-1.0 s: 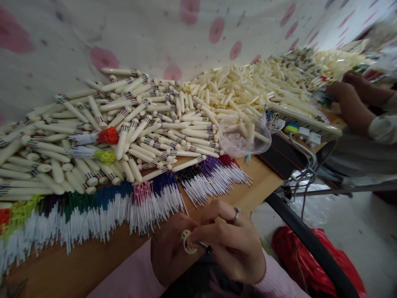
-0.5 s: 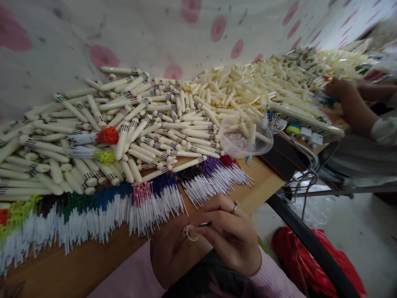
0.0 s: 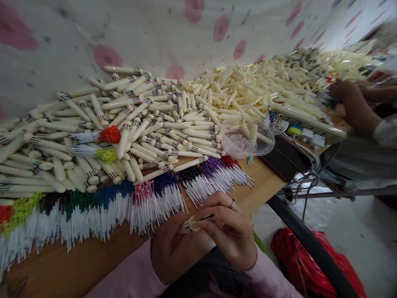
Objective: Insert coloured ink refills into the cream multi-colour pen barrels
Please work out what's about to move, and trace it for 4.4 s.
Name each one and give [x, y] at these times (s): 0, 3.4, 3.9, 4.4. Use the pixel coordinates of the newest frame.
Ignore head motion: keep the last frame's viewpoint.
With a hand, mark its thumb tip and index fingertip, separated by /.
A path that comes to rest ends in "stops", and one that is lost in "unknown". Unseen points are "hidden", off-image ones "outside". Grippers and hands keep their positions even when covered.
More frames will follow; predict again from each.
cream multi-colour pen barrel: [189, 225] [188, 246] [188, 249] [190, 250]
black ink refill: [205, 219] [201, 264] [238, 264] [226, 270]
left hand: [190, 228]/[196, 221] [196, 244]/[200, 236] stops
right hand: [201, 220]/[193, 223] [208, 252]/[190, 259] [229, 250]/[220, 257] [226, 256]/[209, 260]

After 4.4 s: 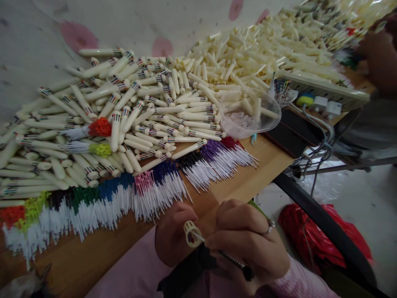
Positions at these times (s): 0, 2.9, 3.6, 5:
cream multi-colour pen barrel: [192, 233] hidden [196, 211] [205, 215]
right hand: [224, 241]/[206, 246] [205, 219]/[199, 220] [207, 210]/[201, 210] [227, 206]/[214, 216]

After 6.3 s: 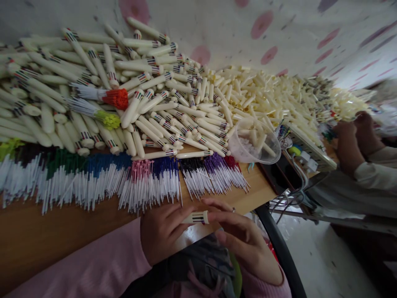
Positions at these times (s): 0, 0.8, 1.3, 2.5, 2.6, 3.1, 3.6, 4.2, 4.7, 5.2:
cream multi-colour pen barrel: [195, 218] [193, 217] [193, 217] [193, 220] [194, 220] [189, 216] [186, 229] [186, 231] [188, 233] [189, 234]
purple ink refill: hidden hidden [203, 180] [209, 193] [207, 193] [232, 209] [215, 247] hidden hidden hidden
left hand: [191, 221]/[195, 210] [187, 219]/[192, 218] [187, 220]/[191, 220] [188, 223]/[196, 217] [190, 223]/[198, 214] [188, 219]/[193, 218] [187, 228]/[193, 226] [189, 234]/[197, 229] [191, 234]/[198, 230] [190, 235]/[204, 225]
right hand: [216, 234]/[211, 218] [206, 178]/[206, 175] [197, 179]/[199, 182] [201, 199]/[204, 198] [202, 200]/[204, 199] [241, 213]/[253, 205] [249, 296]/[245, 294] [241, 277]/[244, 270] [245, 284]/[198, 261] [222, 291]/[200, 274]

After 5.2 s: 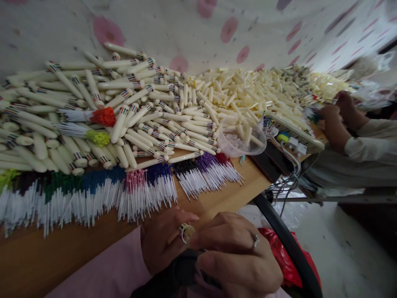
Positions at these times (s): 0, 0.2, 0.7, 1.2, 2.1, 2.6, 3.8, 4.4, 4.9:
cream multi-colour pen barrel: [186, 233] [184, 225] [187, 220] [190, 220] [191, 218] [194, 220] [194, 219] [196, 224] [187, 219]
purple ink refill: hidden [192, 227] [195, 220] [199, 220] [201, 215] hidden hidden hidden hidden
pink ink refill: hidden hidden hidden hidden hidden hidden hidden [149, 189] [166, 172]
left hand: [187, 233]/[199, 221] [186, 231]/[188, 220] [188, 227]/[190, 220] [190, 227]/[192, 221] [191, 224]/[192, 221] [192, 226]/[195, 223] [192, 226]/[194, 222] [194, 238]/[201, 220] [183, 229]/[188, 219]
right hand: [208, 272]/[189, 261] [201, 228]/[190, 229] [198, 222]/[197, 218] [204, 219]/[203, 217] [202, 212]/[204, 216] [203, 216]/[207, 215] [205, 216]/[210, 214] [148, 185]/[150, 188] [160, 177]/[165, 176]

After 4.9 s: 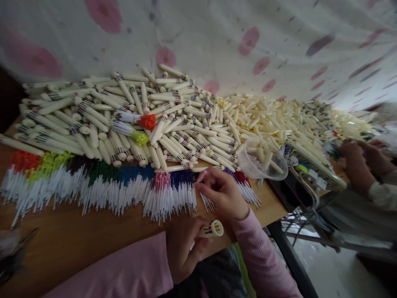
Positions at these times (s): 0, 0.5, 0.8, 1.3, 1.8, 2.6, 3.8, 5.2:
cream multi-colour pen barrel: [211, 229] [207, 238] [211, 242] [213, 243] [215, 243] [213, 236] [215, 230] [216, 226]
pink ink refill: [200, 180] [265, 258] [251, 250] [253, 252] [256, 258] [233, 245] [229, 235] hidden
left hand: [209, 239]/[211, 230] [208, 236]/[218, 229] [210, 240]/[225, 223] [213, 241]/[226, 225] [211, 240]/[229, 227] [211, 240]/[221, 226] [211, 235]/[220, 223] [213, 233]/[219, 222]
right hand: [194, 184]/[197, 184] [254, 256]/[247, 256] [239, 245]/[237, 246] [250, 252]/[235, 247] [255, 251]/[240, 253] [234, 246]/[227, 244] [229, 238]/[224, 242] [232, 228]/[223, 243]

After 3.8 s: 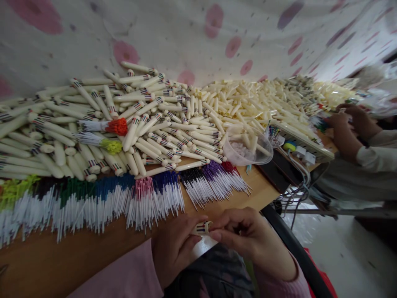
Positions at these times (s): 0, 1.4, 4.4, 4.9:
cream multi-colour pen barrel: [202, 228] [202, 224] hidden [209, 238]
right hand: [209, 237]/[208, 240] [212, 225]/[209, 241] [135, 192]/[139, 195] [130, 189]/[135, 191]

